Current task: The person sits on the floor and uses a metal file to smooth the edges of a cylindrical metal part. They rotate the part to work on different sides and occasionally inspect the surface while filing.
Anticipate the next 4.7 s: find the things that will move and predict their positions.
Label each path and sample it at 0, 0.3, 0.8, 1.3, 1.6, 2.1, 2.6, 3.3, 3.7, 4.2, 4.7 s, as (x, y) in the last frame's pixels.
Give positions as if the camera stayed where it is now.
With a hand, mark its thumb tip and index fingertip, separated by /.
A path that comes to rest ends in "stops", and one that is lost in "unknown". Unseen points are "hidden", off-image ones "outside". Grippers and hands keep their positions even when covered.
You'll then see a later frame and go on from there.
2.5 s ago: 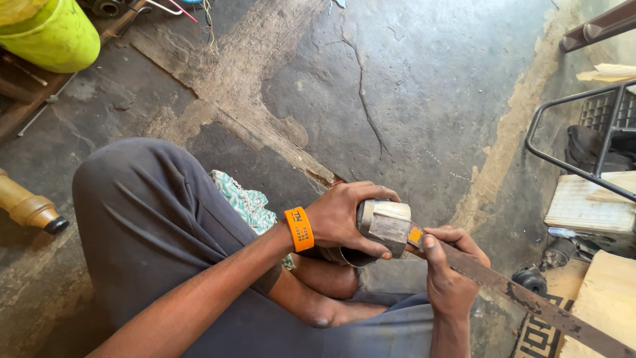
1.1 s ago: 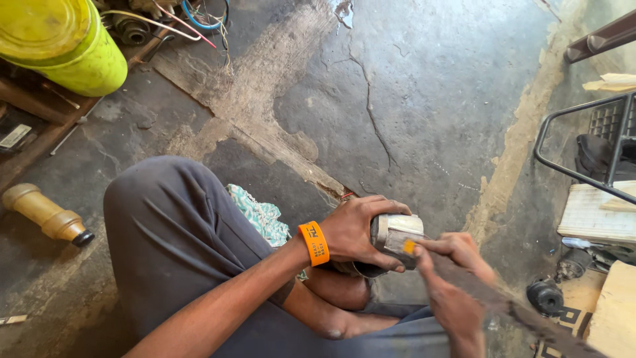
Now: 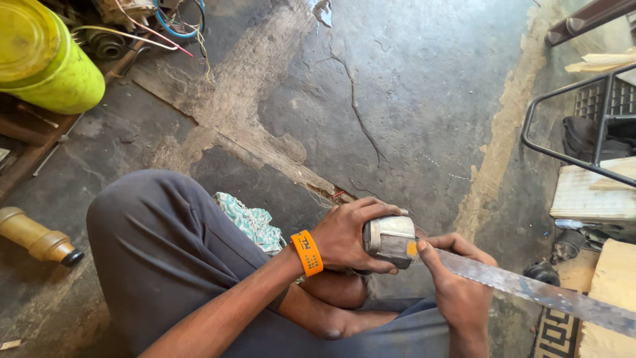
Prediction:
cylindrical metal housing: (391, 240) (387, 237) (384, 237) (384, 237) (390, 242) (367, 229) (403, 243) (376, 235) (384, 237) (375, 236) (372, 237)
long flat metal file blade with orange tip: (525, 287) (506, 294) (503, 290) (504, 286) (504, 313) (460, 284) (456, 278) (486, 303) (465, 333) (422, 272) (393, 232)
left hand: (392, 273)/(401, 213) (391, 273)/(398, 214) (388, 271)/(396, 214) (384, 274)/(399, 217) (389, 275)/(407, 216) (360, 265)/(378, 245) (388, 272)/(415, 229) (387, 273)/(371, 215) (394, 278)/(380, 214) (376, 257)/(370, 200) (406, 217)/(386, 192)
right hand: (422, 243)/(423, 245) (396, 243)/(397, 244) (394, 243)/(398, 241) (387, 259)/(390, 254) (459, 256)/(455, 254) (409, 242)/(405, 242) (403, 238)/(395, 237) (419, 247)/(419, 238) (436, 294)/(438, 279) (393, 225)/(394, 214) (402, 236)/(399, 217)

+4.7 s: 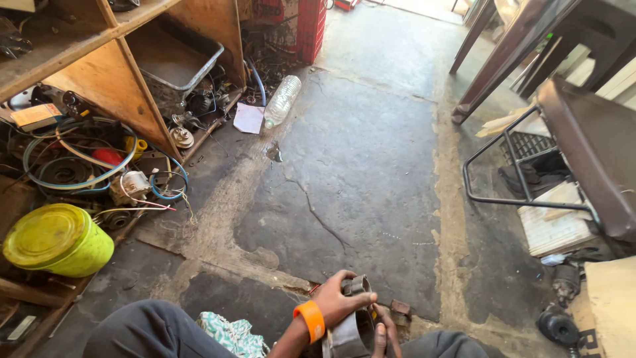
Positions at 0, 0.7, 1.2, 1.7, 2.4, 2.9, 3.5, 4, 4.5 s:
cylindrical metal housing: (352, 326) (332, 313) (342, 319) (343, 321) (349, 317) (353, 300) (361, 300) stops
long flat metal file blade with orange tip: (376, 316) outside outside outside outside outside outside outside outside
left hand: (373, 296)/(356, 278) (312, 286)/(309, 281) (341, 298)/(321, 285) (342, 299)/(324, 287) (350, 296)/(328, 288) (352, 267)/(325, 271) (358, 265)/(330, 269) (372, 270)/(337, 270) (365, 269)/(333, 268)
right hand: (383, 317)/(378, 299) (427, 346)/(406, 328) outside outside outside outside/(389, 357) (391, 349)/(396, 332) (392, 357)/(395, 342) (388, 354)/(392, 339)

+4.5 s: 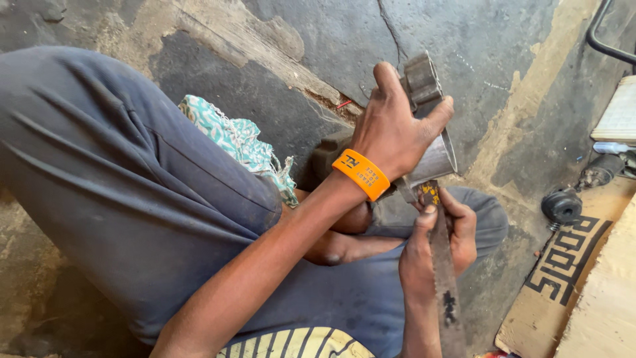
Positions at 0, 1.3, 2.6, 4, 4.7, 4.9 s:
cylindrical metal housing: (429, 139) (420, 143) (425, 140) (384, 135) (391, 131) (393, 131)
long flat metal file blade with orange tip: (443, 273) (479, 270) (437, 270) (432, 269) (456, 270) (463, 266)
left hand: (450, 101)/(397, 84) (438, 108)/(398, 85) (446, 100)/(394, 85) (373, 91)/(377, 82) (383, 85)/(383, 78) (386, 85)/(384, 82)
right hand: (430, 206)/(439, 192) (430, 203)/(428, 191) (426, 205)/(432, 195) (403, 203)/(412, 192) (409, 198)/(414, 186) (406, 193)/(414, 178)

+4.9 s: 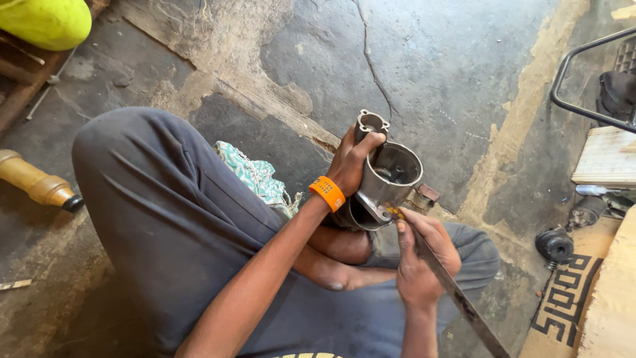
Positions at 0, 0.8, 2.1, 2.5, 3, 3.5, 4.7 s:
cylindrical metal housing: (387, 172) (409, 164) (467, 201) (418, 204) (392, 177) (387, 164) (398, 168)
long flat metal file blade with orange tip: (452, 288) (451, 241) (485, 288) (482, 286) (483, 284) (469, 278) (471, 281)
left hand: (379, 134)/(378, 132) (404, 128)/(372, 131) (450, 224)/(470, 170) (420, 216)/(442, 206) (396, 148)/(383, 129) (380, 131)/(372, 118) (395, 140)/(384, 124)
right hand: (399, 223)/(405, 210) (409, 211)/(409, 195) (452, 237)/(452, 226) (447, 234)/(448, 219) (445, 232)/(441, 221) (422, 218)/(431, 206) (421, 216)/(427, 210)

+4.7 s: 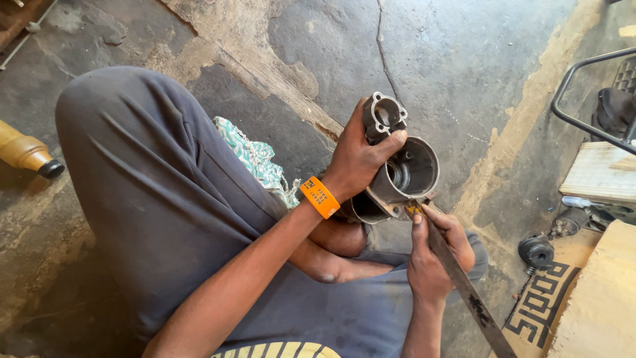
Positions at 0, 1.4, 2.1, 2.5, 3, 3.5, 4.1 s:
long flat metal file blade with orange tip: (461, 282) (465, 286) (452, 287) (441, 287) (423, 284) (443, 270) (452, 276)
left hand: (401, 133)/(391, 116) (403, 136)/(393, 119) (404, 134)/(394, 117) (411, 129)/(397, 109) (412, 123)/(396, 97) (410, 124)/(397, 104) (410, 125)/(397, 104)
right hand: (418, 214)/(425, 208) (417, 215)/(424, 209) (415, 217)/(423, 210) (415, 215)/(422, 212) (406, 219)/(412, 215) (424, 214)/(434, 214) (423, 213)/(430, 212)

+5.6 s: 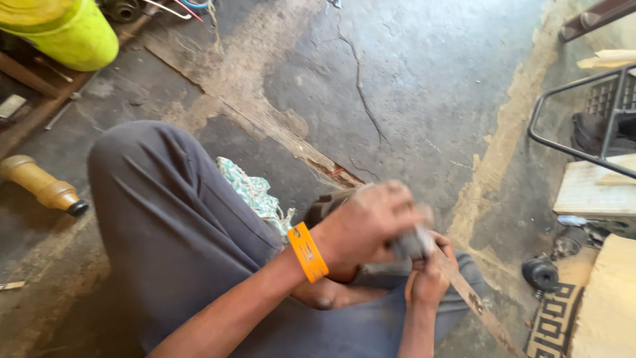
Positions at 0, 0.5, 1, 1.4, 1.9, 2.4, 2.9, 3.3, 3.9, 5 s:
cylindrical metal housing: (405, 231) (386, 210) (359, 196) (346, 188) (345, 191) (402, 204) (358, 198) (346, 194) (355, 194) (350, 197)
long flat metal file blade with orange tip: (472, 300) (452, 175) (411, 161) stops
small brown sandpaper piece: hidden hidden (418, 206) (413, 202) (415, 195) (420, 193) (419, 198) (385, 203) (383, 216) (382, 209)
left hand: (400, 247)/(423, 221) (390, 194)/(377, 173) (359, 168)/(353, 159) (356, 177)/(341, 156) (365, 197)/(376, 188) (414, 236)/(392, 172) (378, 226)/(352, 179) (350, 211)/(348, 149) (376, 195)/(377, 173) (374, 179)/(364, 173)
right hand: (431, 241)/(429, 233) (414, 199)/(413, 204) (407, 203)/(421, 191) (401, 193)/(409, 184) (410, 181)/(408, 183) (415, 176)/(412, 184) (419, 189)/(419, 186) (377, 204)/(383, 200) (382, 213)/(381, 207) (388, 213)/(382, 206)

